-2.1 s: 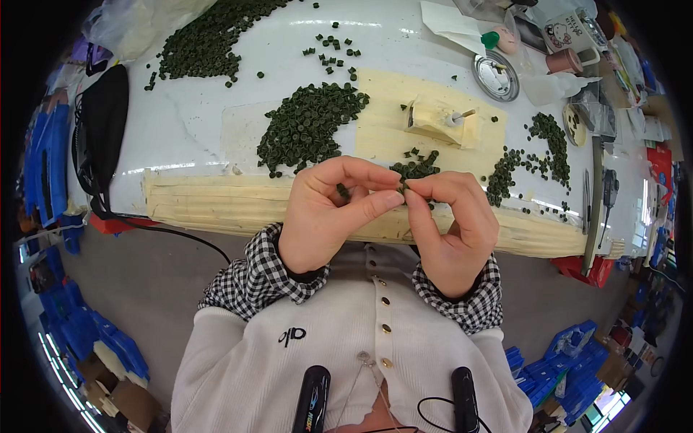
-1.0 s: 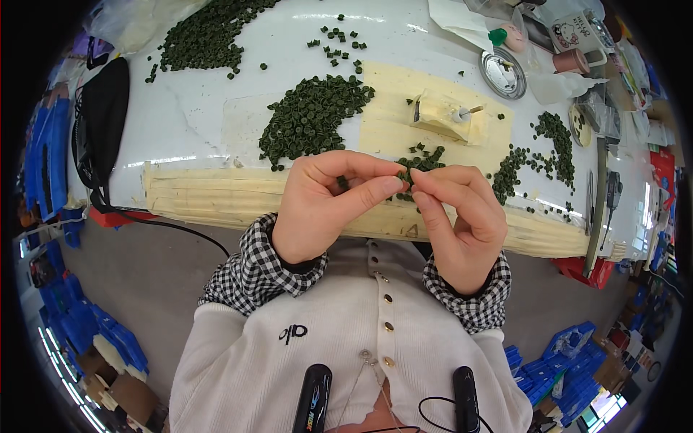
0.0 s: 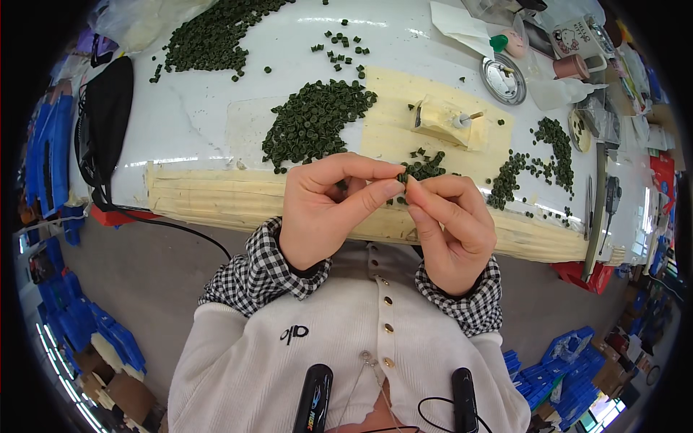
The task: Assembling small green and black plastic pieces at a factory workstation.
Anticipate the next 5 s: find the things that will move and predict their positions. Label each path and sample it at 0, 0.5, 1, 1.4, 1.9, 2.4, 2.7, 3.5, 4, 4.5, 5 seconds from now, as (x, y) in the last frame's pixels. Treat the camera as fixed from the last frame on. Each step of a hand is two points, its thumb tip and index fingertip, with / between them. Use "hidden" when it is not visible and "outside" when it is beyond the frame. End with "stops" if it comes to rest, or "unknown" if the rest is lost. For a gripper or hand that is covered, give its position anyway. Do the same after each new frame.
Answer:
needle applicator with tan handle: (474, 116) (474, 116) (474, 116) (474, 116) (474, 116) (474, 116) (474, 116) (461, 190) (451, 187) (472, 119) (467, 110)
small dark green plastic cap: (402, 178) (405, 179) (406, 186) (409, 181) (409, 181) (408, 182) (408, 179) (411, 188) (410, 188) (408, 185) (407, 181)
small dark green plastic insert: (404, 178) (407, 179) (408, 186) (411, 181) (411, 181) (410, 182) (411, 179) (414, 188) (412, 188) (411, 185) (411, 181)
left hand: (392, 190)/(395, 170) (391, 192)/(397, 171) (392, 195)/(401, 177) (394, 192)/(402, 174) (394, 191)/(402, 170) (391, 192)/(401, 173) (394, 191)/(403, 172) (392, 202)/(399, 184) (396, 200)/(403, 182) (392, 198)/(402, 179) (393, 193)/(400, 172)
right hand: (414, 209)/(410, 180) (414, 207)/(412, 178) (415, 210)/(412, 185) (419, 205)/(417, 180) (421, 205)/(419, 178) (418, 209)/(414, 180) (482, 161)/(492, 138) (462, 184)/(462, 173) (450, 182)/(454, 172) (487, 116)/(496, 116) (427, 207)/(424, 177)

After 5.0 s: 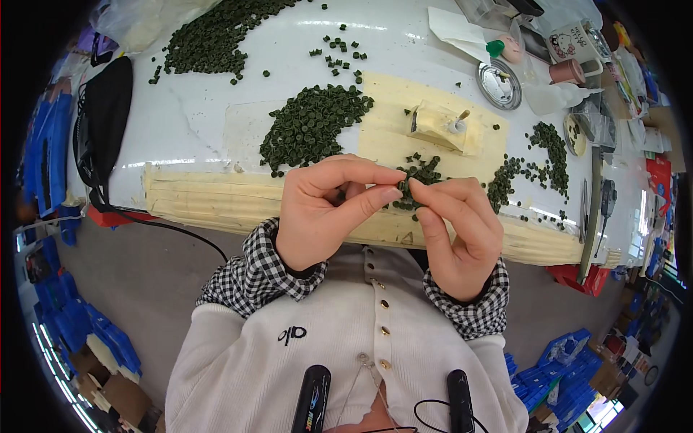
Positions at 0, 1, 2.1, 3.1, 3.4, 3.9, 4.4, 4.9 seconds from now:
small dark green plastic cap: hidden hidden (339, 166) (414, 171) (415, 168) (426, 180) (429, 186) (425, 180)
small dark green plastic insert: hidden hidden hidden (445, 193) (440, 187) (430, 186) (432, 187) (427, 180)
left hand: (388, 197)/(396, 176) (373, 179)/(379, 168) (323, 151)/(361, 149) (397, 169)/(422, 162) (399, 166)/(420, 158) (414, 179)/(419, 190) (421, 188)/(424, 190) (410, 188)/(415, 170)
right hand: (422, 211)/(419, 182) (488, 191)/(494, 185) (492, 185)/(498, 175) (439, 205)/(445, 182) (438, 197)/(445, 178) (435, 198)/(439, 178) (433, 199)/(440, 179) (431, 200)/(433, 173)

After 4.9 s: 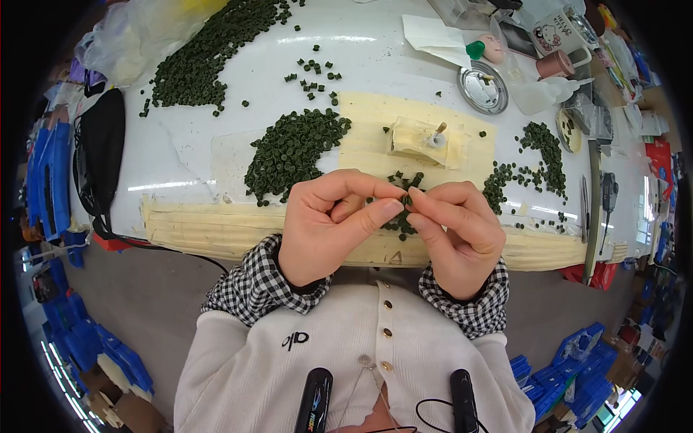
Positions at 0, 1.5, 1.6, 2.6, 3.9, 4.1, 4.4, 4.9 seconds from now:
needle applicator with tan handle: (440, 130) (440, 130) (438, 132) (441, 180) (442, 129) stops
left hand: (391, 210)/(396, 191) (384, 200)/(388, 182) (384, 200)/(388, 182) (383, 204)/(389, 184) (381, 203)/(388, 185) (383, 203)/(390, 185) (383, 203)/(390, 185) (377, 213)/(379, 205)
right hand: (414, 219)/(412, 193) (449, 139)/(456, 122) (447, 138)/(454, 124) (450, 172)/(445, 162) (414, 219)/(407, 190) (413, 220)/(407, 191) (416, 220)/(410, 189) (509, 170)/(512, 164)

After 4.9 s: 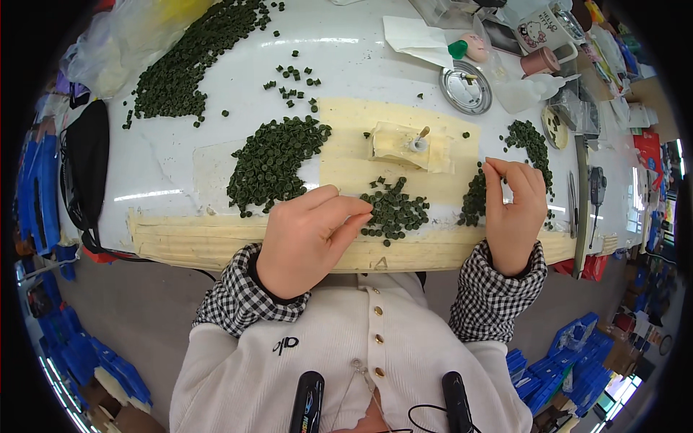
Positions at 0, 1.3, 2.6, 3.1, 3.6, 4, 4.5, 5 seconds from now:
small dark green plastic cap: hidden (351, 190) (388, 215) (391, 218) (389, 213) (388, 217) (389, 220) (386, 209)
left hand: (360, 220)/(362, 211) (334, 184)/(364, 173) (378, 229)/(382, 208) (377, 233)/(383, 213) (373, 226)/(378, 208) (371, 231)/(380, 212) (370, 226)/(378, 207) (370, 219)/(378, 203)
right hand: (494, 170)/(496, 164) (447, 211)/(451, 200) (397, 224)/(402, 208) (400, 224)/(403, 210) (398, 233)/(398, 215) (395, 236)/(394, 216) (398, 239)/(398, 219) (396, 233)/(395, 213)

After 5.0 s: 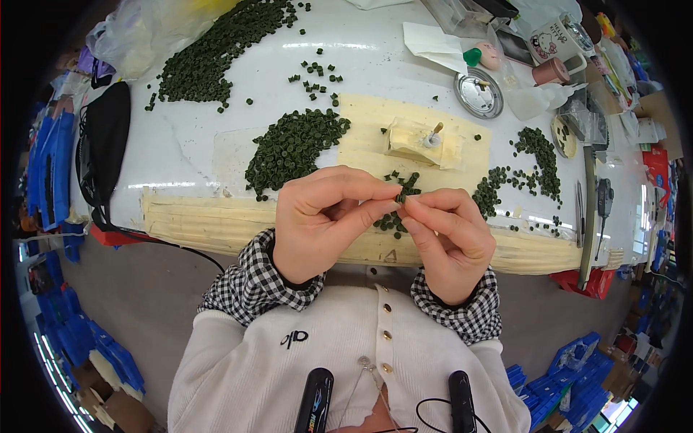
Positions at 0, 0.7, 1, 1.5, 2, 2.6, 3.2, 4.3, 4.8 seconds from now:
needle applicator with tan handle: (437, 129) (437, 129) (437, 129) (437, 129) (437, 129) (474, 150) (422, 184) (441, 131) (441, 131)
right hand: (407, 224)/(407, 202) (411, 220)/(411, 201) (411, 215)/(417, 199) (417, 216)/(415, 201) (449, 185)/(457, 163) (480, 149)/(489, 145) (433, 181)/(434, 171) (404, 216)/(402, 186) (407, 213)/(401, 186)

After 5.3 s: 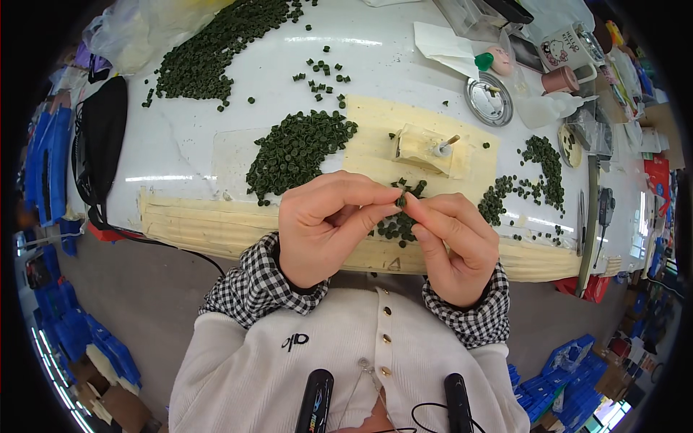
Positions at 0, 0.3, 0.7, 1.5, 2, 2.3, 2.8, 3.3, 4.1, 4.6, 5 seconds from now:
small dark green plastic insert: hidden hidden hidden hidden hidden hidden hidden (423, 203) (402, 206) (401, 207) (396, 204)
left hand: (383, 210)/(392, 193) (383, 210)/(392, 192) (377, 213)/(385, 198) (381, 214)/(383, 198) (354, 193)/(360, 162) (323, 182)/(340, 154) (358, 176)/(397, 176) (363, 189)/(393, 190) (380, 215)/(389, 200) stops
right hand: (415, 226)/(411, 197) (414, 224)/(408, 198) (415, 224)/(408, 198) (445, 215)/(446, 195) (479, 233)/(484, 225) (482, 227)/(489, 227) (430, 224)/(428, 208) (425, 216)/(422, 193) (409, 217)/(412, 203) (409, 216)/(411, 204) (404, 226)/(403, 205)

